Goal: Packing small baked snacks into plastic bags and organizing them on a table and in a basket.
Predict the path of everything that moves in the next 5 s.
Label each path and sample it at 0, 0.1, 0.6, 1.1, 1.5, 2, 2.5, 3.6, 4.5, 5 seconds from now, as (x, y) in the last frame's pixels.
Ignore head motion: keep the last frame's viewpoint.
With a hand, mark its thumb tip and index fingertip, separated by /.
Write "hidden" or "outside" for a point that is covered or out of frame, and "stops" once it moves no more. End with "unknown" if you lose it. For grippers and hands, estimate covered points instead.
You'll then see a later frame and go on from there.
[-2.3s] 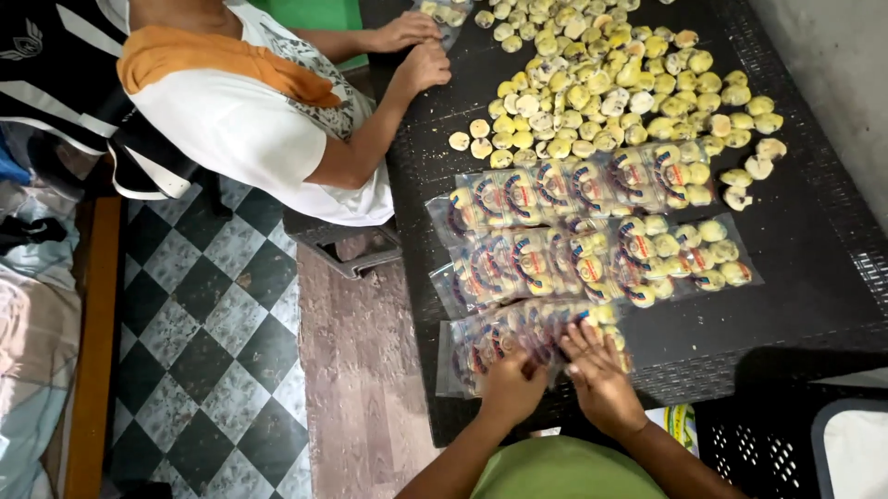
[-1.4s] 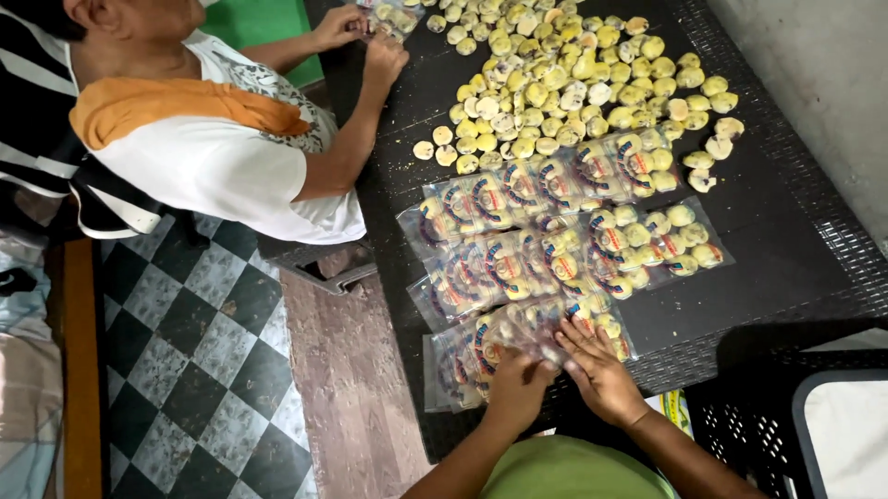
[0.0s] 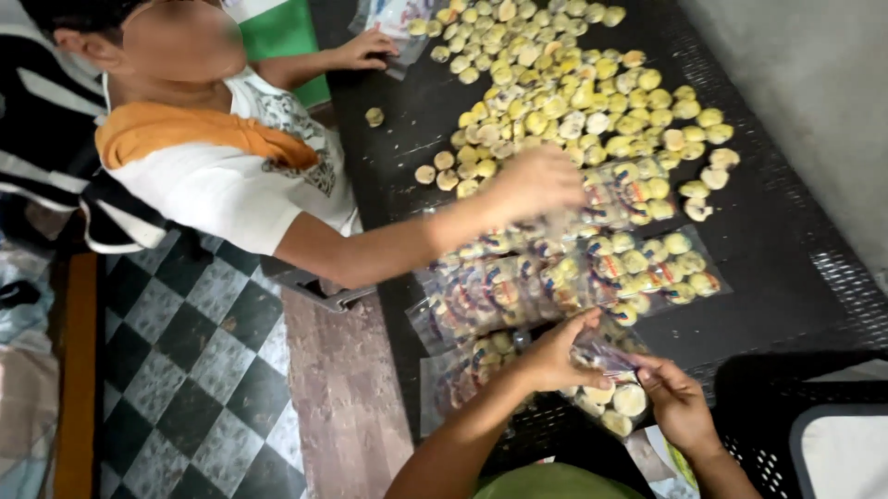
stack of filled snack bags: (608, 377) (617, 376) (605, 427) (575, 484) outside outside outside outside (726, 498) (566, 350)
clear printed snack bag: hidden hidden hidden hidden hidden hidden hidden outside (717, 448) (606, 372)
left hand: (607, 386)/(596, 310) (610, 388)/(597, 307) (548, 344)/(602, 350) (552, 469)/(624, 489) outside/(636, 484) outside outside outside (666, 428)/(681, 407) (586, 351)/(598, 354)
right hand: (640, 374)/(627, 359) (643, 375)/(625, 363) (680, 418)/(665, 410) outside/(649, 497) outside/(628, 412) outside outside outside (779, 486)/(753, 460) (652, 385)/(622, 372)

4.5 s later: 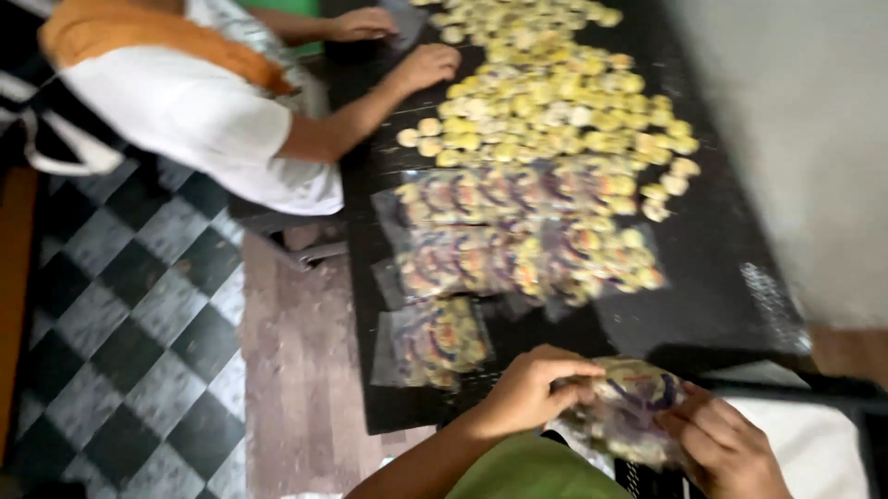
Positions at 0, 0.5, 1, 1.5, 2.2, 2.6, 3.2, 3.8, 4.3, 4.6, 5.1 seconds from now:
stack of filled snack bags: (627, 410) (526, 316) (548, 309) (518, 311) (606, 297) stops
clear printed snack bag: (631, 408) (549, 343) (556, 337) (537, 321) (608, 301) (653, 277) (678, 297) (688, 302) (684, 295) (673, 294) (676, 289)
left hand: (592, 387)/(608, 371) (535, 322)/(545, 325) (518, 341)/(525, 340) (491, 315)/(511, 317) (593, 257)/(598, 257) (602, 257)/(609, 242) (671, 350)/(674, 275) (664, 315)/(648, 325) (674, 359)/(676, 318) (669, 355)/(644, 356) (669, 352)/(657, 302)
right hand: (676, 442)/(659, 421) (587, 359)/(563, 344) (518, 372)/(513, 365) (506, 388)/(511, 354) (628, 305)/(606, 287) (665, 295)/(673, 286) (698, 312)/(695, 292) (702, 311)/(699, 298) (695, 313)/(706, 317) (726, 310)/(679, 293) (736, 307)/(680, 285)

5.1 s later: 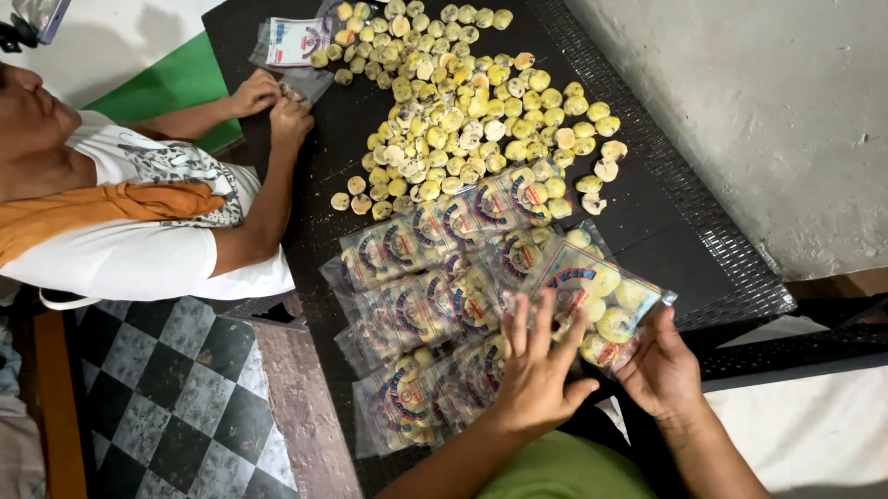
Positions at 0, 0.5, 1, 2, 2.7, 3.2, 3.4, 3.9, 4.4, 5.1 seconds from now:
clear printed snack bag: (599, 305) (594, 304) (591, 309) (588, 341) (603, 365) (604, 366) (600, 359) (603, 365) (608, 368) (616, 378)
left hand: (595, 382)/(575, 330) (593, 390)/(574, 321) (601, 399)/(595, 331) (546, 324)/(562, 328) (561, 333)/(592, 319) (548, 327)/(583, 314) (545, 327)/(583, 316) (540, 327)/(583, 320) (537, 331)/(586, 337) (558, 354)/(589, 353)
right hand: (665, 308)/(616, 291) (661, 311)/(609, 293) (664, 310)/(605, 292) (640, 338)/(621, 330) (663, 353)/(645, 309) (676, 351)/(633, 339) (673, 356)/(633, 342) (648, 368)/(633, 349) (631, 372)/(631, 361) (643, 394)/(620, 359)

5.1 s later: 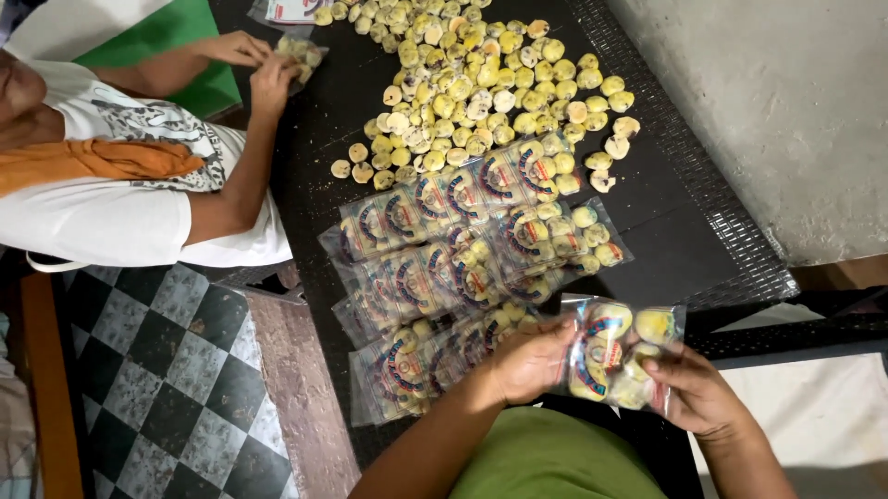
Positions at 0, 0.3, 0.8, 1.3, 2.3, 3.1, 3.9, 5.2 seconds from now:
clear printed snack bag: (622, 353) (626, 345) (635, 342) (639, 341) (624, 335) (589, 328) (611, 322) (617, 283)
left hand: (564, 327)/(595, 328) (539, 305)/(583, 299) (540, 311)/(559, 288) (586, 362)/(582, 302) (567, 328)/(566, 317) (569, 317)/(572, 311) (559, 314)/(563, 301) (611, 315)/(599, 238)
right hand: (647, 370)/(625, 336) (663, 367)/(654, 342) (686, 367)/(644, 325) (694, 360)/(638, 330) (707, 352)/(650, 325) (639, 327)/(593, 316) (657, 328)/(622, 308) (658, 283)/(645, 270)

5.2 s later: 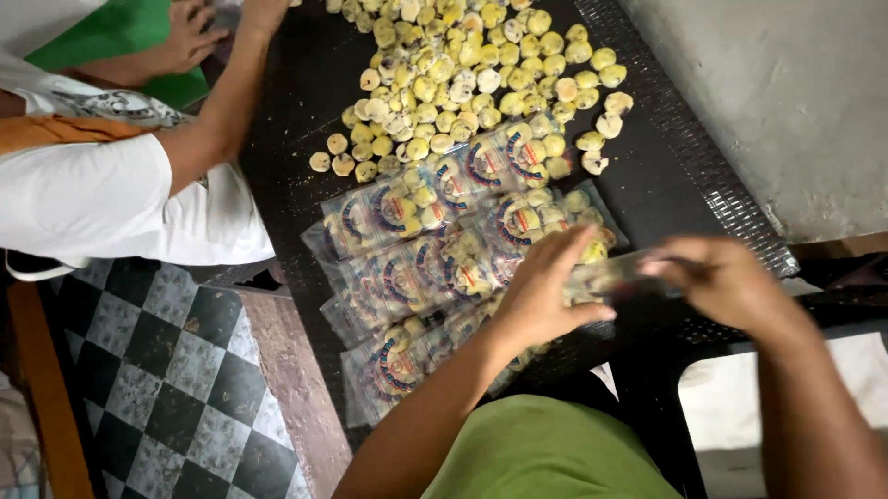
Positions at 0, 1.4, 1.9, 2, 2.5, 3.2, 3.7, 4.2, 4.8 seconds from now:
clear printed snack bag: (613, 274) (397, 303) (396, 297) (386, 294) (387, 292) (390, 308) (438, 297) (448, 287) (486, 297)
round yellow baked snack: hidden hidden hidden hidden hidden hidden (510, 313) (530, 329) hidden
left hand: (608, 310)/(593, 228) (383, 316)/(396, 307) (389, 313)/(399, 307) (377, 310)/(390, 304) (377, 304)/(389, 297) (402, 318)/(387, 303) (440, 316)/(447, 297) (450, 304)/(450, 285) (483, 326)/(499, 306)
right hand: (656, 273)/(643, 259) (591, 357)/(567, 328) (576, 351)/(548, 310) (585, 375)/(561, 327) (648, 459)/(639, 470) (566, 293)/(571, 282) (526, 319)/(527, 277) (550, 341)/(558, 289) (543, 335)/(564, 275)

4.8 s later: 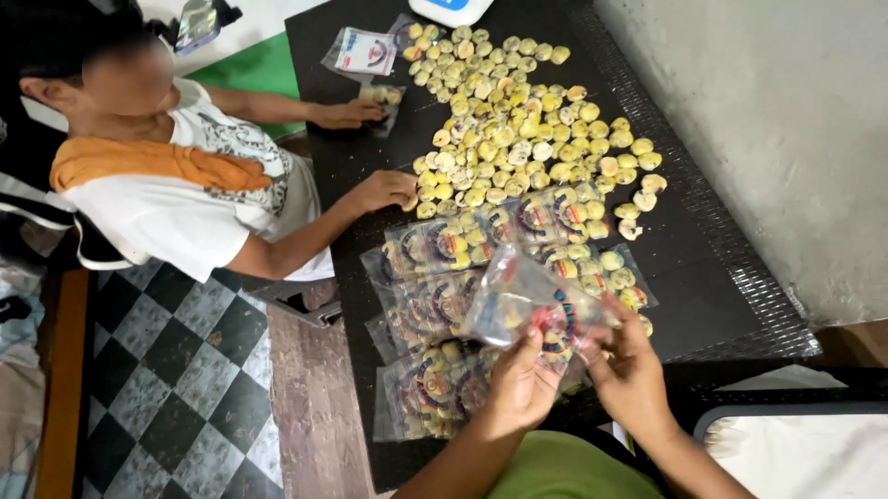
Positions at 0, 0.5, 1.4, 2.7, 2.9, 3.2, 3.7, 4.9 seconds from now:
clear printed snack bag: (538, 308) (542, 308) (528, 300) (520, 312) (515, 320) (521, 325) (535, 349) (535, 342)
round yellow baked snack: hidden hidden (523, 344) (478, 322) (479, 330) (485, 333) (496, 330) (494, 333)
round yellow baked snack: hidden hidden hidden (509, 355) (505, 356) (510, 362) (512, 364) (526, 369)
round yellow baked snack: hidden hidden hidden (596, 352) (598, 357) (607, 307) (561, 342) (590, 322)
left hand: (534, 331)/(550, 315) (520, 330)/(556, 319) (510, 343)/(533, 325) (513, 360)/(519, 320) (511, 362)/(523, 331) (514, 368)/(522, 343) (484, 344)/(515, 325) (495, 347)/(518, 339)
right hand: (586, 345)/(606, 298) (584, 318)/(590, 269) (624, 317)/(633, 298) (602, 350)/(595, 325) (594, 365)/(590, 326) (612, 311)/(616, 302) (572, 348)/(566, 329) (603, 334)/(615, 317)

